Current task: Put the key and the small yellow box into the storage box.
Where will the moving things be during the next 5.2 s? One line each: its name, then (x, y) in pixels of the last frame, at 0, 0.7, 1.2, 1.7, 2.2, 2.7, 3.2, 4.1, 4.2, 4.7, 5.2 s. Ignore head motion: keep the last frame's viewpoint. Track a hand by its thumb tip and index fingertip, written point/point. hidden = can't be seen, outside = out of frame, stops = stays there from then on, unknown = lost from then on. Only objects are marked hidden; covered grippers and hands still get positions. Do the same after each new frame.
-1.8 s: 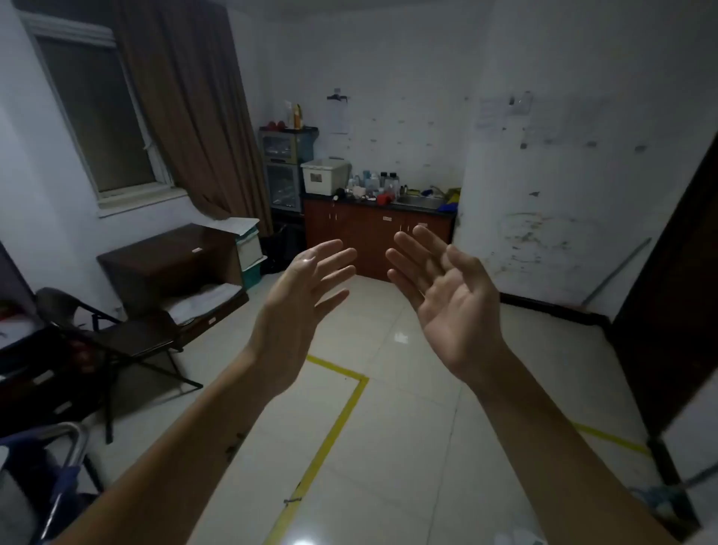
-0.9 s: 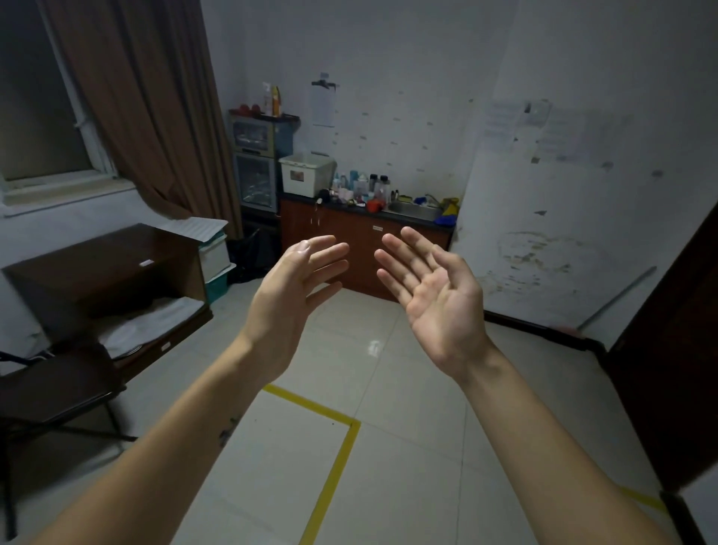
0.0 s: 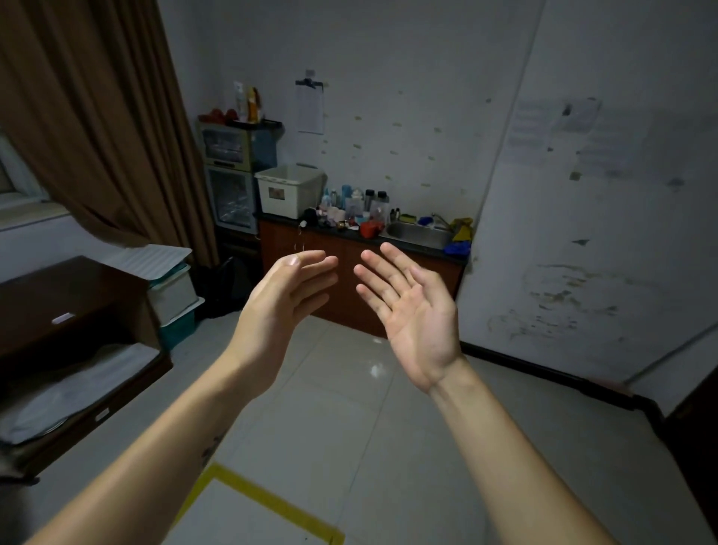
left hand: (299, 263)/(325, 256) (261, 172)/(278, 174) (263, 160)/(276, 164) (298, 158)/(305, 163) (303, 157)/(310, 160) (309, 166)/(315, 167) (322, 182)/(326, 183) (340, 204)/(342, 207) (338, 206)/(341, 208) (338, 204)/(341, 207) (346, 205)/(350, 201)
right hand: (410, 265)/(381, 244) (321, 179)/(312, 174) (315, 170)/(309, 167) (328, 157)/(328, 166) (332, 164)/(329, 166) (334, 174)/(331, 174) (340, 190)/(339, 190) (343, 222)/(344, 220) (344, 223)/(344, 221) (343, 212)/(347, 211) (350, 201)/(351, 197)

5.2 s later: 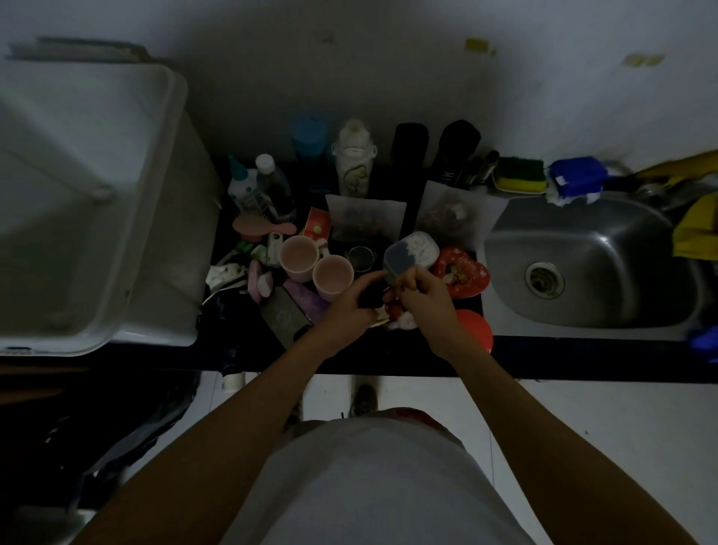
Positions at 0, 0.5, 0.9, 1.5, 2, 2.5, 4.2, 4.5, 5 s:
key bunch with black and red fobs: (385, 299) (376, 290) (351, 294) (319, 299) (281, 264) (126, 165) (150, 173) (165, 188) (148, 196)
small yellow box: (379, 320) (379, 320) (379, 320) (352, 320) (345, 257) (226, 175) (197, 204) (188, 202) (132, 183)
left hand: (387, 315)/(391, 279) (376, 282)/(380, 270) (342, 277)/(351, 273) (307, 304)/(313, 299) (263, 267)/(270, 262) (90, 158)/(115, 151) (150, 182)/(161, 176) (161, 215)/(175, 190) (60, 165)/(70, 167)
right hand: (402, 299)/(409, 295) (417, 286)/(413, 268) (386, 311)/(377, 298) (370, 330)/(358, 314) (338, 276)/(337, 260) (207, 167)/(213, 195) (177, 212)/(191, 218) (159, 208)/(176, 214) (100, 183)/(119, 173)

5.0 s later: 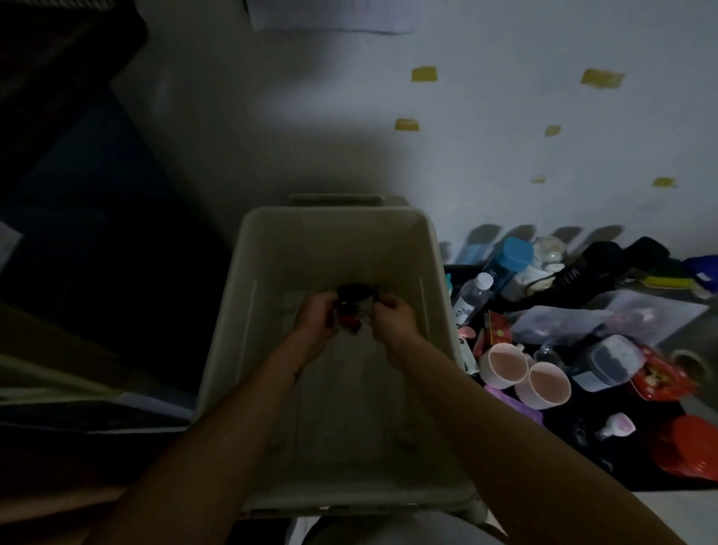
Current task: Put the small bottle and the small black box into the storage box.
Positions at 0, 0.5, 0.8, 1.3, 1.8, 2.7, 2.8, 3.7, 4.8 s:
small bottle with pink label: (617, 426) (617, 426) (617, 426) (617, 426) (609, 425) (597, 412) (603, 407) (513, 424) (511, 420)
flat black box like a phone case: (507, 434) (507, 434) (507, 434) (507, 434) (507, 434) (507, 434) (507, 434) (507, 434) (554, 433)
left hand: (341, 296)/(348, 298) (419, 261)/(429, 241) (537, 262)/(548, 244) (632, 370)/(633, 357) (616, 405)/(614, 395) (609, 410)/(605, 401) (609, 405)/(604, 397) (513, 408)/(514, 408) (510, 402)/(518, 403)
right hand: (377, 311)/(378, 298) (481, 244)/(478, 223) (591, 277)/(587, 255) (675, 386)/(668, 369) (639, 432)/(619, 410) (613, 419)/(610, 404) (620, 414)/(618, 396) (560, 438)/(552, 424) (582, 413)/(570, 408)

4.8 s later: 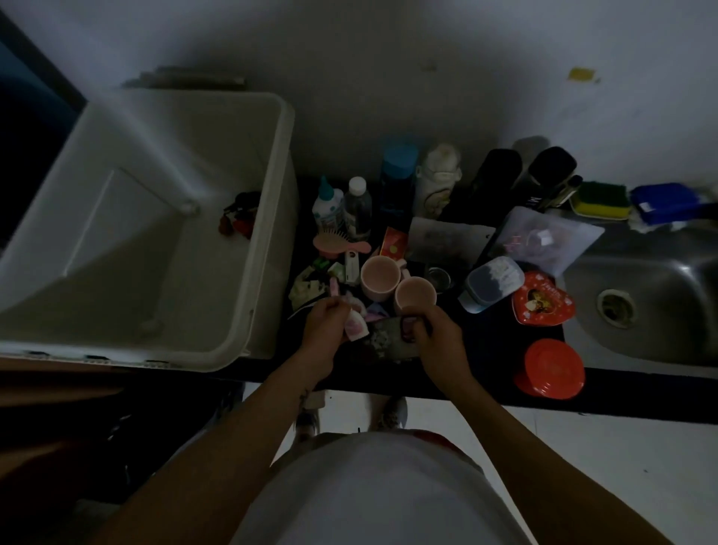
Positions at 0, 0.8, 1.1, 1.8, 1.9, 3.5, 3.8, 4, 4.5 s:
small bottle with pink label: (355, 324) (257, 175) (163, 175) (178, 203) (186, 205) (225, 189) stops
flat black box like a phone case: (392, 338) (326, 186) (213, 171) (208, 236) (218, 242) hidden (229, 246) stops
left hand: (347, 304)/(354, 306) (239, 141)/(245, 146) (133, 136)/(148, 144) (166, 191)/(167, 191) (178, 194)/(178, 193) (223, 205)/(223, 208) (225, 213)/(225, 214) (228, 219)/(226, 216) (226, 241)/(228, 220)
right hand: (416, 321)/(405, 315) (383, 173)/(367, 159) (261, 146)/(246, 135) (240, 225)/(235, 216) (247, 230)/(249, 226) unknown

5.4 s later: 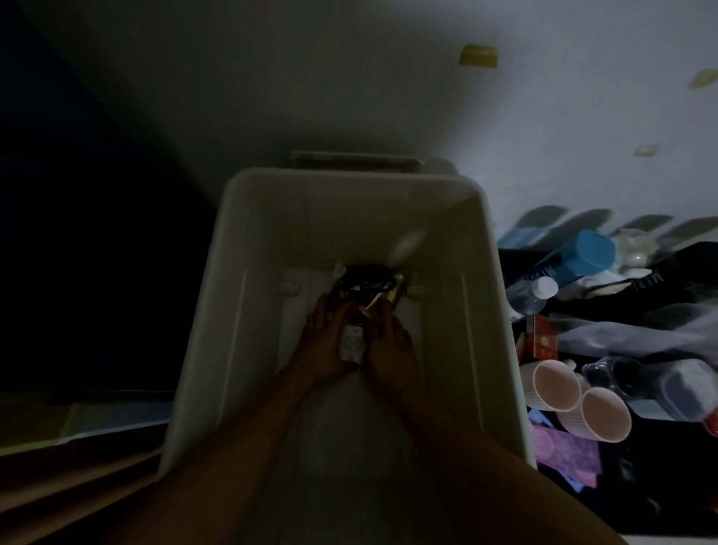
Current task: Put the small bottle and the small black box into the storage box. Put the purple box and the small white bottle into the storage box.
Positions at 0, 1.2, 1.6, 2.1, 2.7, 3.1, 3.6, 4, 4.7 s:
small yellow box: (386, 297) (398, 307) stops
flat black box like a phone case: (353, 343) (371, 329) (368, 337) (381, 346) stops
flat purple box: (565, 454) (565, 454) (565, 454) (565, 454) (565, 454) (565, 454) (558, 450) (548, 444) (560, 441)
left hand: (370, 355)/(347, 296) (384, 350)/(346, 290) (387, 362)/(362, 300) (417, 353)/(407, 282) (711, 406)/(669, 328) (695, 472)/(679, 432) (599, 517)/(581, 477) (580, 498)/(574, 466) (598, 486)/(578, 450)
right hand: (362, 343)/(366, 314) (382, 365)/(405, 328) (375, 358)/(399, 307) (418, 344)/(425, 287) (704, 400)/(704, 345) (717, 482)/(693, 451) (602, 506)/(599, 462) (577, 492)/(587, 458) (605, 499)/(610, 488)

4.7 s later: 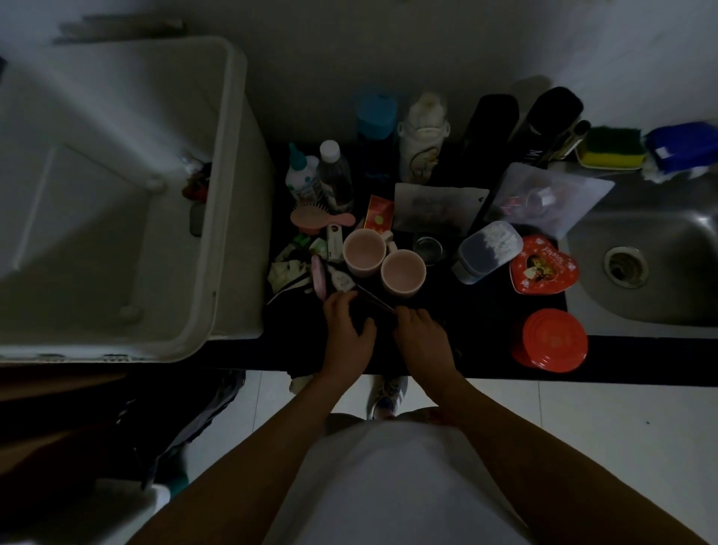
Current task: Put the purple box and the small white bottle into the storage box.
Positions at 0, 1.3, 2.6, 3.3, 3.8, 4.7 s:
flat purple box: (374, 301) (298, 297) (317, 265) (137, 181) (138, 195) (181, 181)
small white bottle: (341, 280) (335, 278) (353, 260) (188, 151) (164, 186) (194, 191)
left hand: (372, 322)/(360, 295) (279, 274)/(297, 270) (293, 223)/(331, 241) (86, 178)/(103, 148) (111, 178)/(122, 181) (158, 181)/(157, 171)
right hand: (399, 343)/(401, 331) (337, 317)/(332, 287) (344, 268)/(352, 244) (153, 153)/(152, 129) (138, 184)/(143, 178) (175, 180)/(179, 189)

